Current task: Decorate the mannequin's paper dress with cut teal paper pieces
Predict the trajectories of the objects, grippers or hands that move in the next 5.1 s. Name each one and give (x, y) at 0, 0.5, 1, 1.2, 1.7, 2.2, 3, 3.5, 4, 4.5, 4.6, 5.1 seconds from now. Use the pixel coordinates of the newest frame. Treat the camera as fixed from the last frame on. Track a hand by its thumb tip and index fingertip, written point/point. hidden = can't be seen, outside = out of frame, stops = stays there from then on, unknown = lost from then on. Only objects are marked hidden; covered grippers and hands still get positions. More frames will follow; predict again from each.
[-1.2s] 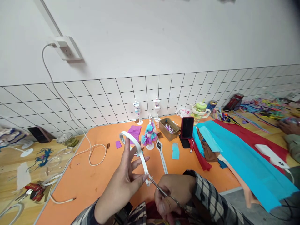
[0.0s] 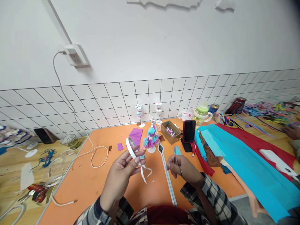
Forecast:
white double-sided tape roll: (132, 149) (136, 148) (139, 156) (137, 153) (137, 153) (132, 151) (136, 148) (143, 151) (144, 152) (144, 151) (141, 149) (145, 150)
small silver scissors: (177, 162) (159, 169) (158, 168) (159, 166) (160, 169) (159, 169) (164, 190) (160, 191) (157, 193) (157, 193) (158, 192) (154, 193)
left hand: (140, 158)/(135, 143) (136, 155)/(143, 149) (142, 158)/(142, 146) (142, 156)/(137, 144) (151, 170)/(136, 141) (147, 167)/(131, 140) (148, 175)/(140, 141) (149, 184)/(150, 146) (150, 188)/(146, 147) (149, 184)/(143, 145) (149, 183)/(140, 143) (151, 187)/(143, 147)
right hand: (165, 167)/(167, 172) (148, 174)/(147, 163) (146, 174)/(146, 177) (146, 171)/(146, 176) (146, 176)/(148, 174) (146, 176)/(149, 171) (161, 212)/(161, 217) (155, 205)/(164, 224) (144, 213)/(149, 207) (145, 212)/(152, 215) (146, 212)/(152, 213) (143, 208)/(149, 205)

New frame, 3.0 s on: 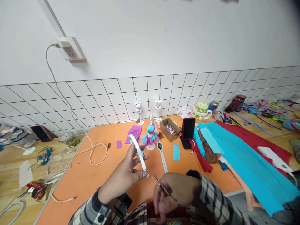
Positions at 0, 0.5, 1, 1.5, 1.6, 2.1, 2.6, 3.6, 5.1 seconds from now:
white double-sided tape roll: (135, 146) (143, 149) (143, 150) (144, 149) (140, 146) (145, 148) (140, 145) (138, 144) (133, 148)
small silver scissors: (164, 188) (159, 189) (156, 190) (156, 191) (157, 189) (154, 190) (154, 188) (156, 192) (153, 189)
left hand: (148, 173)/(139, 138) (148, 182)/(149, 144) (150, 185)/(146, 145) (148, 182)/(143, 143) (148, 180)/(140, 141) (150, 185)/(142, 144) (150, 178)/(138, 141) (150, 177)/(139, 142) (142, 154)/(131, 138)
right hand: (161, 210)/(161, 214) (154, 203)/(164, 221) (144, 210)/(148, 204) (144, 209)/(151, 212) (145, 209)/(151, 210) (142, 205)/(149, 202) (141, 198)/(153, 206) (142, 204)/(155, 207) (141, 202)/(149, 210)

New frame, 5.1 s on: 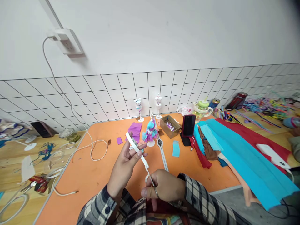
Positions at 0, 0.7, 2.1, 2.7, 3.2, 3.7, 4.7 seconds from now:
white double-sided tape roll: (133, 144) (127, 147) (124, 155) (121, 154) stops
small silver scissors: (152, 183) (159, 175) (158, 181) (158, 169) (155, 169) (155, 171) (153, 168)
left hand: (142, 150)/(131, 134) (125, 143)/(130, 143) (127, 157)/(127, 155) (143, 165)/(143, 168) (155, 175)/(157, 175) (153, 177)/(155, 178) (152, 170)/(151, 168)
right hand: (141, 195)/(148, 203) (150, 182)/(155, 174) (152, 190)/(154, 179) (153, 175)/(155, 161) (156, 178)/(154, 162) (152, 177)/(153, 166) (155, 171)/(154, 167)

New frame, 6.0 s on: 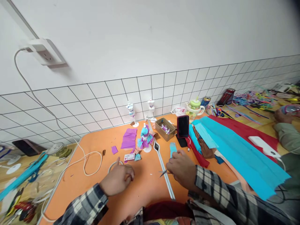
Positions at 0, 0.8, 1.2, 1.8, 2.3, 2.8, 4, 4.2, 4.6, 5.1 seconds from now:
small silver scissors: (164, 173) (155, 180) (151, 180) (160, 173) (154, 173) (149, 177) (153, 180) (150, 181) (152, 187) (149, 196)
left hand: (128, 179)/(133, 184) (148, 181)/(151, 184) (141, 183)/(144, 185) (126, 178)/(128, 180) (150, 173)/(151, 179) (141, 180)/(141, 182) (148, 174)/(148, 177) (144, 169)/(145, 175) (132, 164)/(136, 158) (137, 193)/(139, 198)
right hand: (171, 171)/(171, 173) (156, 174)/(160, 177) (156, 176)/(158, 178) (164, 169)/(166, 172) (159, 168)/(161, 171) (152, 173)/(156, 175) (151, 169)/(135, 193) (147, 171)/(132, 193) (152, 175)/(137, 213) (146, 184)/outside

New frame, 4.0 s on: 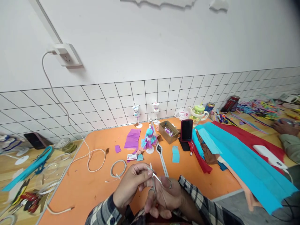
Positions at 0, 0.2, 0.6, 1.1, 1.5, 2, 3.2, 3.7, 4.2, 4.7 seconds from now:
small silver scissors: (156, 179) (153, 180) (154, 187) (151, 196) (150, 196) (154, 190) (150, 188) (152, 171) (153, 172) (154, 172)
left hand: (153, 171)/(152, 174) (149, 167)/(149, 172) (138, 160)/(142, 156) (142, 189)/(144, 194) (138, 189)/(141, 193) unknown
right hand: (154, 168)/(137, 190) (151, 170)/(135, 190) (155, 175)/(139, 211) (148, 184)/outside (149, 182)/outside (150, 178)/(142, 218) (149, 177)/(140, 222) (146, 180)/(152, 158) (155, 181)/(153, 162) (151, 181)/(152, 171)

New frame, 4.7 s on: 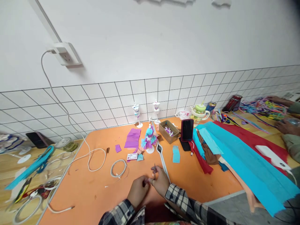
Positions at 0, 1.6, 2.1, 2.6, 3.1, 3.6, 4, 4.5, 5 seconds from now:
small silver scissors: (155, 172) (153, 173) (149, 179) (149, 181) (143, 168) (154, 165) (154, 161) stops
small teal paper piece: (140, 157) (140, 157) (140, 157) (140, 157) (140, 157) (140, 157) (140, 157) (138, 153) (151, 179)
left hand: (148, 182)/(151, 184) (154, 178)/(154, 174) (151, 182)/(150, 182) (151, 183)/(153, 183) (148, 169)/(148, 173) (151, 204)/(156, 191) (139, 161)/(140, 158) (137, 155)/(139, 154) (146, 183)/(151, 183)
right hand: (151, 180)/(152, 170) (150, 183)/(153, 164) (152, 191)/(146, 171) (153, 194)/(149, 169) (151, 176)/(146, 171) (161, 168)/(158, 168) (158, 170)/(155, 164) (159, 172)/(156, 162) (158, 185)/(152, 181)

